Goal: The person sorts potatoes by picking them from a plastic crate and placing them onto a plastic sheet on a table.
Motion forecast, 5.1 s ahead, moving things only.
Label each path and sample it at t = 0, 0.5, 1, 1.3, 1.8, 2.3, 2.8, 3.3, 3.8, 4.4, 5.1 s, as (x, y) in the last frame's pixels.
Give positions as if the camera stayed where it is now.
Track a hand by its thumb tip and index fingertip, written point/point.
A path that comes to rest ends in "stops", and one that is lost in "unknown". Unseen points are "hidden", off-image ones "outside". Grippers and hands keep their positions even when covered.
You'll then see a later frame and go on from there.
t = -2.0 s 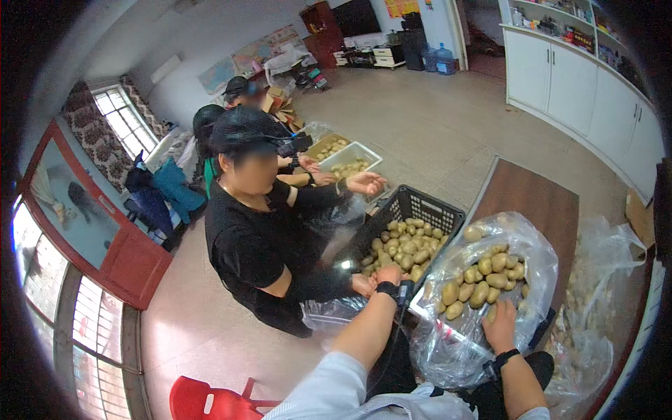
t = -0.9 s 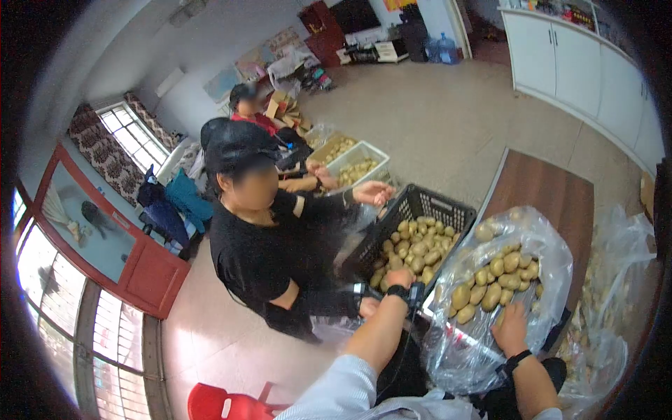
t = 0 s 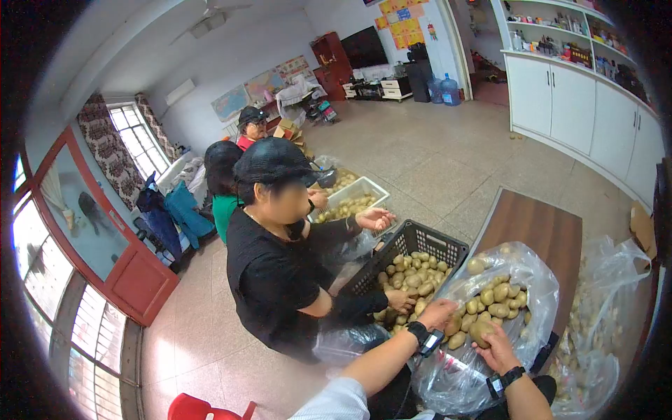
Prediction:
large oblong potato: (482, 332) (473, 336) (468, 332) (452, 300) (412, 289) (398, 293) hidden hidden hidden hidden hidden
yellow potato: hidden hidden hidden hidden hidden hidden hidden (505, 336) (491, 332) (472, 333) (421, 294)
left hand: (456, 305)/(455, 306) (475, 321)/(472, 328) (476, 324)/(475, 327) (449, 289)/(453, 296) (405, 284)/(415, 294) (399, 296)/(392, 296) (414, 302)/(405, 305) (423, 293)/(424, 293) (457, 307)/(457, 307) (478, 320)/(477, 327) (414, 284)/(420, 288)
right hand: (484, 335)/(486, 322) (481, 330)/(475, 328) (485, 324)/(478, 327) (507, 325)/(516, 316) (507, 332)/(515, 315) (514, 337)/(525, 322) (519, 337)/(526, 327) (504, 345)/(511, 336) (485, 338)/(486, 332) (483, 315)/(473, 328) (478, 346)/(483, 338)

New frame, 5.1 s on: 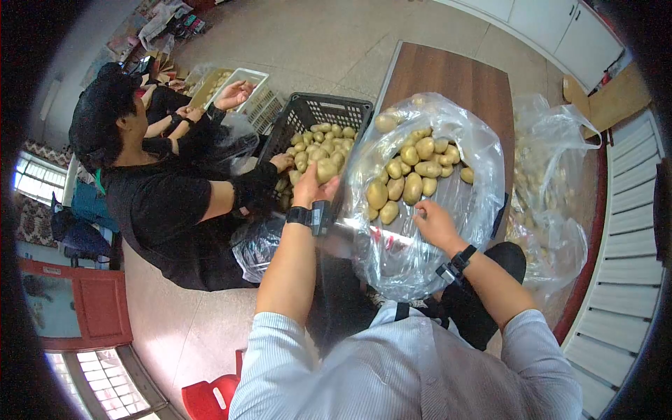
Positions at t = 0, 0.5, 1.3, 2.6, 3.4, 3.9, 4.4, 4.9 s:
yellow potato: (327, 170) (307, 178) hidden hidden hidden hidden hidden hidden
oval brownish potato: (377, 193) (374, 188) hidden (373, 182) (314, 173) hidden hidden hidden
oval potato: hidden hidden hidden hidden hidden (424, 214) (392, 195) (372, 180)
left hand: (313, 161)/(323, 164) (309, 182)/(302, 180) (328, 169)/(330, 170) (361, 167)/(367, 173) (326, 172)/(320, 174) (319, 173)/(312, 170) (371, 175)/(372, 180) (365, 166)/(370, 169)
right hand: (417, 218)/(420, 207) (382, 207)/(371, 189) (406, 220)/(394, 212) (405, 220)/(408, 204) (425, 228)/(425, 217) (418, 223)/(426, 209) (393, 198)/(393, 196) (402, 194)/(403, 183)

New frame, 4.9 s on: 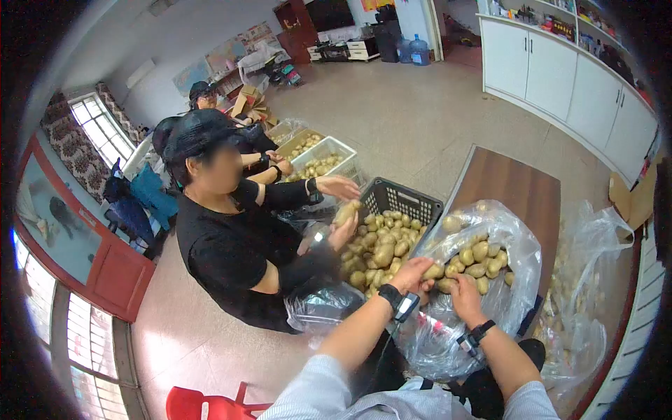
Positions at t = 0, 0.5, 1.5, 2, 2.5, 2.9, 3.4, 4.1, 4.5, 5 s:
oval potato: (433, 271) (384, 252) hidden hidden hidden hidden hidden hidden hidden hidden
long yellow potato: hidden hidden hidden (468, 306) (454, 298) (430, 290) (423, 277) (388, 252) hidden hidden
left hand: (431, 258)/(433, 262) (395, 251)/(392, 251) (385, 266)/(374, 265) (373, 264)/(364, 266) (402, 256)/(400, 255) (429, 272)/(429, 276) (423, 265)/(425, 273) (414, 263)/(405, 269) (420, 280)/(408, 273) (421, 280)/(415, 279)
right hand: (454, 287)/(456, 278) (467, 291)/(466, 279) (473, 313)/(469, 302) (463, 311)/(472, 301) (452, 305)/(456, 295) (437, 286)/(434, 290) (442, 287)/(438, 294) (441, 307)/(446, 294) (428, 307)/(432, 284) (434, 296)/(434, 276)

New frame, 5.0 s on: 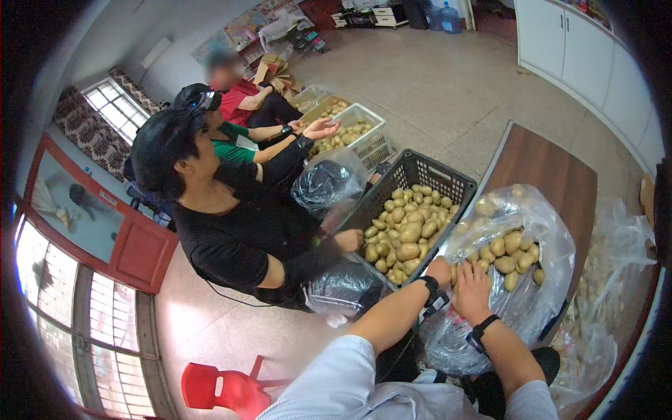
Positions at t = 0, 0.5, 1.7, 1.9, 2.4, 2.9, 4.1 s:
left hand: (448, 267)/(441, 265) (441, 273)/(433, 270) (443, 263)/(439, 265) (442, 258)/(440, 257) (439, 258)/(436, 259) (434, 260)/(431, 256) (469, 256)/(464, 249)
right hand: (459, 290)/(462, 267) (466, 296)/(467, 273) (453, 280)/(460, 254) (451, 275)/(457, 253) (453, 272)/(457, 256) (459, 295)/(463, 259) (470, 301)/(468, 290)

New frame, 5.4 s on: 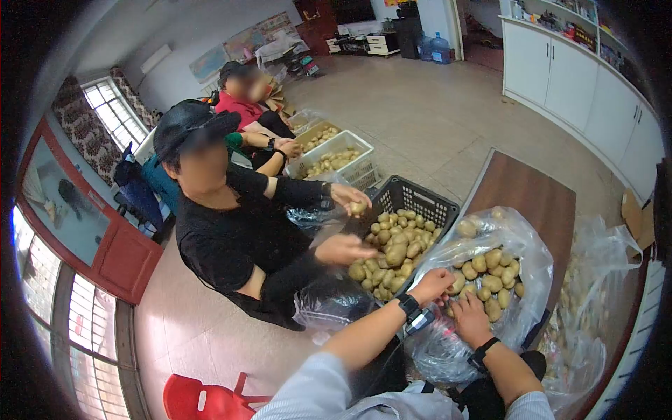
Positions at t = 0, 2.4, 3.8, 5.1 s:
small yellow potato: hidden (479, 320) (406, 248) hidden
left hand: (456, 275)/(452, 282) (422, 262)/(421, 260) (410, 248)/(412, 246) (434, 265)/(433, 265)
right hand: (459, 316)/(456, 303) (473, 326)/(485, 311) (473, 320)/(477, 307) (471, 321)/(476, 311)

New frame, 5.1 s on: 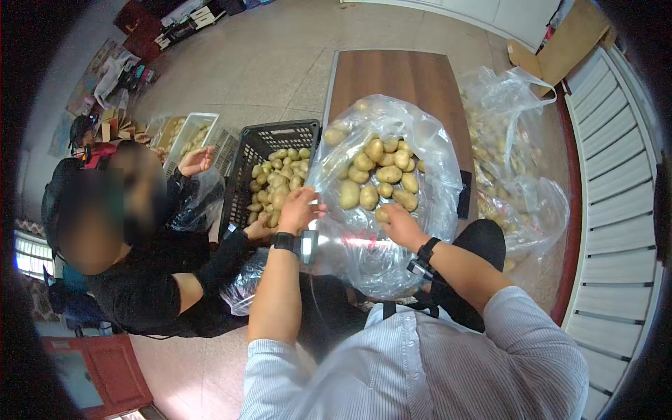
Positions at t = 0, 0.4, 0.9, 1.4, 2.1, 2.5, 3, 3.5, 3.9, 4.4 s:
yellow potato: (383, 215) (355, 211) (336, 201) (306, 192) (273, 200) hidden hidden hidden hidden hidden
pale yellow potato: hidden hidden hidden hidden hidden hidden hidden (383, 212) (361, 207) (339, 199)
left hand: (311, 191)/(313, 190) (355, 214)/(352, 203) (336, 188)/(337, 191) (300, 183)/(302, 181) (273, 195)/(275, 195) (284, 207)/(277, 211) (286, 192)/(287, 191) (324, 191)/(324, 193) (346, 197)/(346, 199) (334, 194)/(337, 197)
right hand: (384, 222)/(384, 210) (351, 216)/(354, 215) (367, 213)/(364, 196) (371, 212)/(362, 200) (375, 213)/(367, 205) (382, 221)/(374, 210) (386, 227)/(379, 215) (383, 221)/(384, 203) (360, 213)/(364, 210) (364, 211)/(364, 204)

